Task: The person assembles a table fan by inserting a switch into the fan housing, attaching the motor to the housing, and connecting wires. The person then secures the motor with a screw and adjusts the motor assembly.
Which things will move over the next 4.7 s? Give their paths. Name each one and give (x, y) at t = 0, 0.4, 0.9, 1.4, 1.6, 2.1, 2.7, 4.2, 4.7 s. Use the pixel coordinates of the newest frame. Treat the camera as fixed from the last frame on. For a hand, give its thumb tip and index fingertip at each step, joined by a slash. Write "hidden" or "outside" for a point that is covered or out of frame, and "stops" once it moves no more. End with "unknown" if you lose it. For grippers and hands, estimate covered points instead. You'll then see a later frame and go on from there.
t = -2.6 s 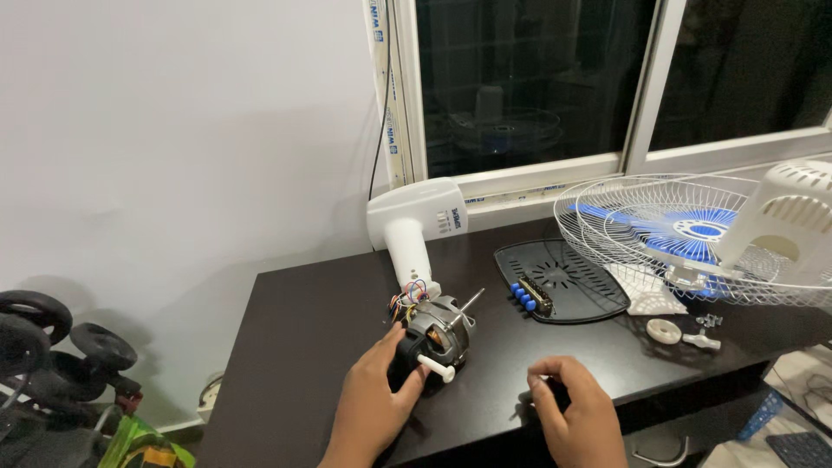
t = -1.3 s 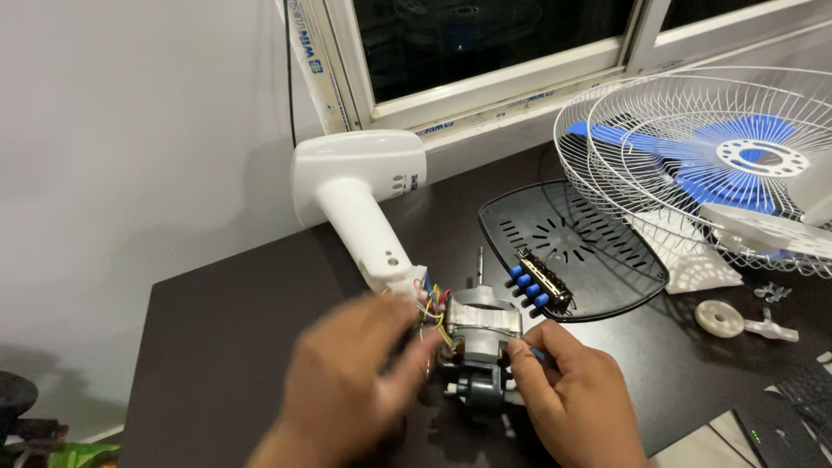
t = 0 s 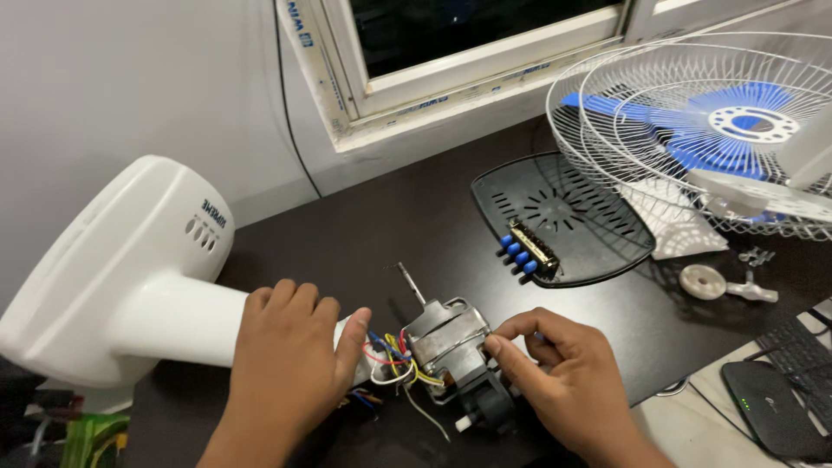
white fan stand with attached motor: (279, 333) (274, 355) (281, 366) (287, 378) (285, 382) (283, 391) (285, 395) stops
small blue-handled screwdriver: hidden hidden (567, 368) (504, 368) (494, 356) (506, 354) (522, 350) (489, 346) (490, 349)
left hand: (364, 315)/(329, 331) (452, 341)/(420, 269) (449, 323)/(452, 306) (439, 313)/(441, 305) (438, 311)/(434, 312) (434, 307)/(427, 310) (430, 309)/(431, 316) (431, 306)/(428, 323) (430, 306)/(427, 323)
right hand: (493, 346)/(497, 346) (521, 324)/(501, 332) (570, 357)/(541, 336) (510, 379)/(501, 355) (504, 376)/(498, 360) (511, 362)/(510, 356) (512, 343)/(508, 347) (492, 349)/(496, 365) (493, 345)/(499, 370)

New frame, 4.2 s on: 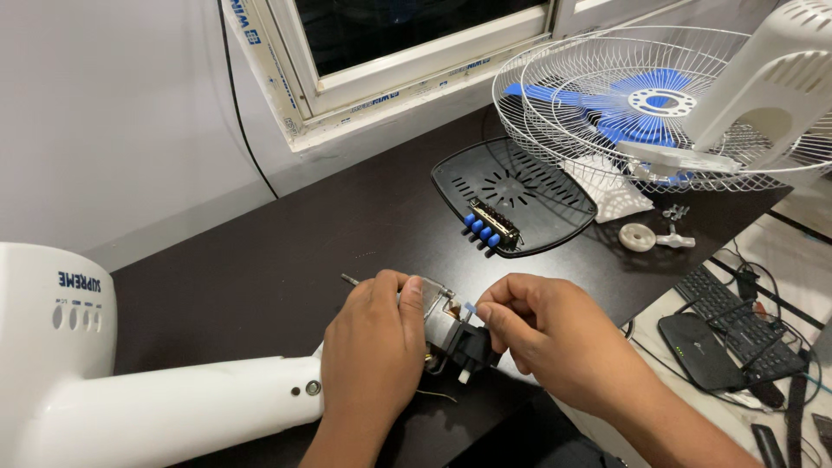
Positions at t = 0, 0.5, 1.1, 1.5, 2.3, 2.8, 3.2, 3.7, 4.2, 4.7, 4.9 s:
small blue-handled screwdriver: (472, 309) (473, 312) (475, 308) (470, 309) (466, 310) (462, 304) (461, 302) (461, 302) (462, 295) (469, 297) (473, 299)
left hand: (413, 279)/(409, 299) (412, 279)/(408, 299) (411, 284)/(407, 294) (412, 283)/(406, 296) (415, 284)/(407, 297) (418, 287)/(409, 297) (414, 287)/(407, 300) (413, 284)/(408, 294) (413, 281)/(413, 288) (411, 281)/(411, 284) (409, 278)/(410, 282)
right hand: (475, 311)/(480, 327) (476, 307)/(482, 332) (477, 308)/(465, 285) (476, 311)/(470, 285) (460, 289)/(462, 294) (467, 308)/(481, 321) (463, 312)/(473, 305) (466, 304)/(475, 299) (474, 296)/(464, 293) (474, 306)/(475, 295) (479, 306)/(471, 285)

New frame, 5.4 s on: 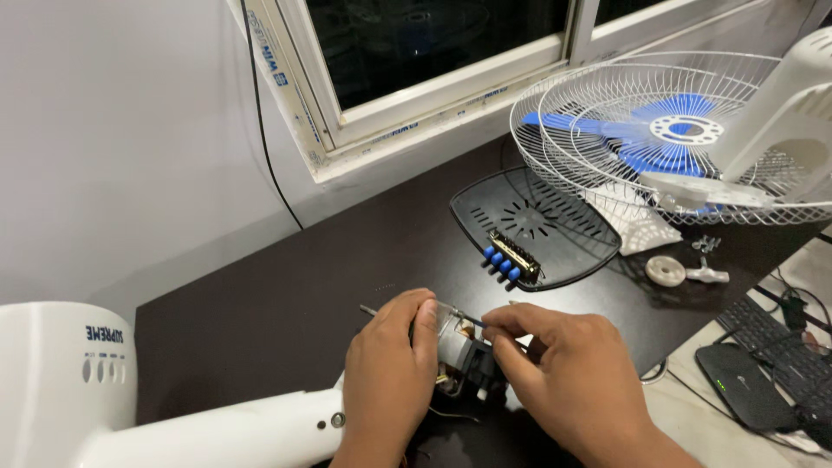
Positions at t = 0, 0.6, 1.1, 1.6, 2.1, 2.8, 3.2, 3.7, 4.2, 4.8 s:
left hand: (427, 301)/(427, 295) (430, 300)/(429, 307) (428, 299)/(429, 308) (428, 301)/(428, 307) (435, 300)/(431, 311) (435, 300)/(431, 314) (434, 299)/(430, 312) (435, 301)/(430, 313) (435, 301)/(428, 312) (436, 302)/(433, 317)
right hand: (495, 341)/(489, 321) (492, 330)/(485, 312) (494, 332)/(488, 314) (514, 355)/(474, 331) (504, 328)/(487, 315) (478, 315)/(490, 315) (479, 316)/(488, 314) (480, 320)/(494, 330) (478, 324)/(497, 331) (482, 327)/(495, 335)

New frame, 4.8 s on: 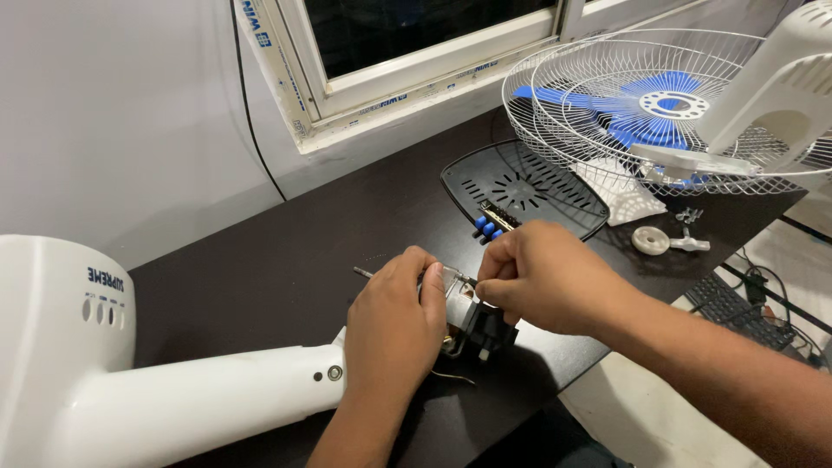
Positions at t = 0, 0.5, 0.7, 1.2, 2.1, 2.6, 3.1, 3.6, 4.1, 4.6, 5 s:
white fan stand with attached motor: (298, 380) (298, 379) (297, 379) (308, 382) (295, 367) (302, 350) (298, 351) (299, 350) (302, 351) (310, 348) (318, 311)
small blue-handled screwdriver: (474, 283) (473, 283) (471, 283) (508, 284) (514, 258) (512, 243) (538, 251) (529, 265) (521, 279) (510, 314) (501, 346)
left hand: (436, 266)/(432, 282) (435, 263)/(428, 276) (437, 265)/(428, 275) (434, 266)/(432, 250) (498, 371)/(434, 263) (506, 379)/(460, 260) (508, 381)/(464, 276) (513, 380)/(466, 276) (514, 373)/(471, 276) (513, 379)/(492, 292) (491, 395)/(499, 304)
right hand: (481, 291)/(494, 299) (477, 286)/(487, 284) (478, 280)/(483, 280) (496, 286)/(483, 276) (533, 262)/(508, 275) (524, 256)/(508, 266) (543, 267)/(519, 230) (509, 294)/(540, 339) (523, 283)/(538, 323) (528, 312)/(531, 330) (515, 329)/(529, 355)

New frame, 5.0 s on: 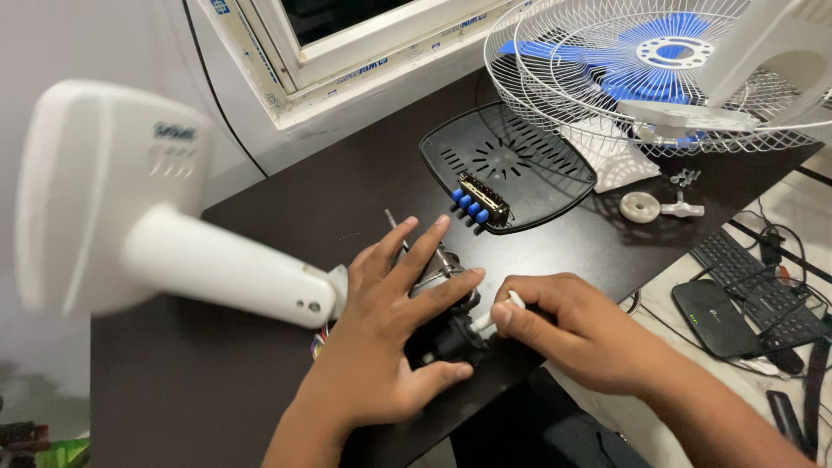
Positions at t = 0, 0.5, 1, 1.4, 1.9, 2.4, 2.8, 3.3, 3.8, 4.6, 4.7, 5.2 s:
white fan stand with attached motor: (289, 291) (351, 191) (348, 201) (335, 206) (335, 195) (338, 199) (338, 229) (336, 238) (328, 238) (317, 240) (318, 240) (311, 242)
small blue-handled screwdriver: (483, 325) (467, 371) (424, 361) (421, 361) (417, 362) (414, 365) (422, 401) (424, 391) (412, 390) (422, 391) stops
left hand: (468, 376)/(478, 282) (408, 358)/(407, 296) (393, 325)/(379, 254) (396, 321)/(351, 265) (384, 323)/(360, 280) (374, 325)/(359, 284) (381, 360)/(365, 314) (390, 375)/(368, 327) (385, 364)/(365, 327) (386, 353)/(369, 331) stops
right hand: (496, 308)/(513, 334) (455, 387)/(434, 378) (442, 369)/(438, 378) (447, 365)/(442, 378) (432, 367)/(420, 379) (432, 372)/(409, 384) (433, 388)/(414, 414) (433, 383)/(422, 410) (436, 397)/(423, 407) (447, 409)/(444, 395) (447, 410)/(442, 396) (437, 409)/(435, 395)

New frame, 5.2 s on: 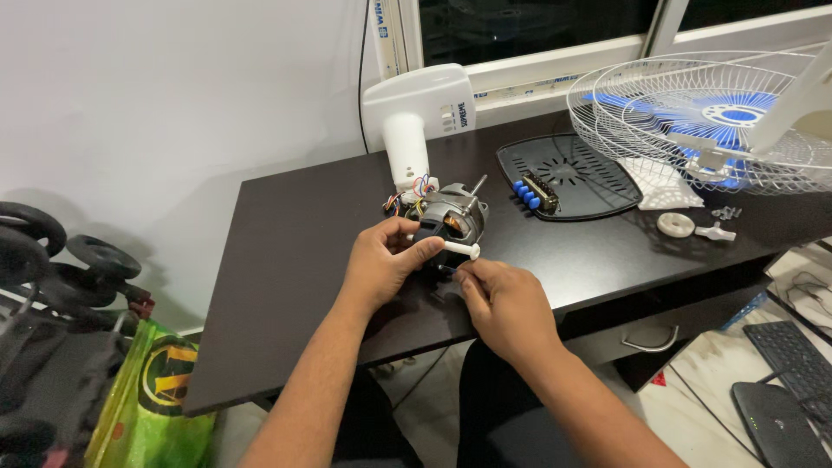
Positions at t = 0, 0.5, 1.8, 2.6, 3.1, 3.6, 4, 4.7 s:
white fan stand with attached motor: (410, 164) (405, 167) (406, 170) (405, 172) (404, 174) (410, 172) (414, 173) (399, 188)
small blue-handled screwdriver: (452, 270) (451, 273) (453, 285) (449, 287) (449, 291) (523, 249) stops
left hand: (438, 244)/(424, 235) (438, 245)/(425, 240) (435, 254)/(422, 243) (436, 259)/(423, 249) (437, 260)/(422, 252) (414, 260)/(411, 255) (410, 271)/(410, 260) (475, 291)/(453, 276)
right hand: (461, 278)/(461, 277) (460, 282)/(460, 278) (462, 295)/(462, 289) (466, 291)/(461, 294) (463, 302)/(464, 297) (537, 265)/(514, 250) (530, 266)/(505, 260) (503, 269)/(508, 263)

